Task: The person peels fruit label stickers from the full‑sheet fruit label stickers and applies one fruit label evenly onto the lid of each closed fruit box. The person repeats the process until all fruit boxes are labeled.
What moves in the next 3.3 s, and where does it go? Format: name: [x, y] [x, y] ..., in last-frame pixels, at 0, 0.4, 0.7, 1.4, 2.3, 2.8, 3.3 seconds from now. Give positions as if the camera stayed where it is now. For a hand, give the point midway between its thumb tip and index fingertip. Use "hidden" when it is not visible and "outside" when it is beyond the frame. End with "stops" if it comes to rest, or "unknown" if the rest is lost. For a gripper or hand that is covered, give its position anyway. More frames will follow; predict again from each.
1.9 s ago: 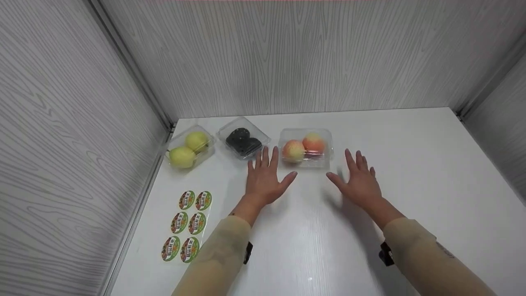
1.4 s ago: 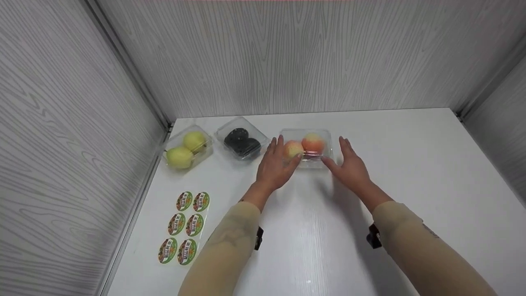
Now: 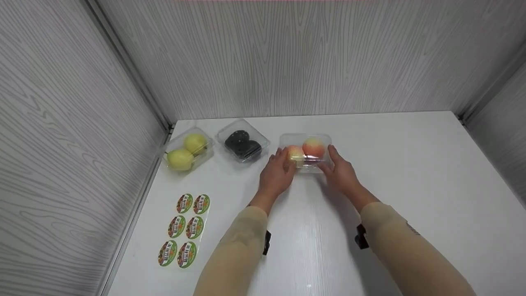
clear plastic box of peaches: [306, 153] [306, 156] [306, 159] [309, 169] [310, 177] stops
left hand: [287, 151] [286, 155] [287, 159] [289, 170] [291, 180] stops
right hand: [321, 150] [322, 154] [322, 158] [326, 169] [328, 181] stops

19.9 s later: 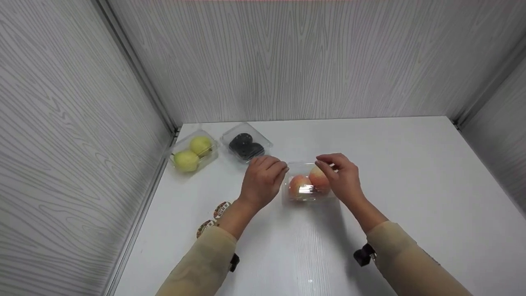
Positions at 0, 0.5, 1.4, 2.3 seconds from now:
left hand: [283, 164] [288, 162] [291, 163] [295, 166]

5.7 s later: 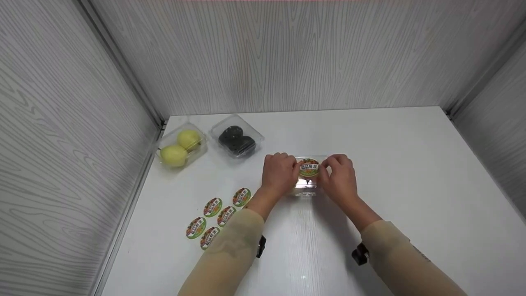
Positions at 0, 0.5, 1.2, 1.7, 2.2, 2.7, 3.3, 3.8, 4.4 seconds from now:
right hand: [318, 164] [318, 165] [317, 165] [317, 165] [317, 166] [317, 167] [317, 164] [316, 152] [313, 154]

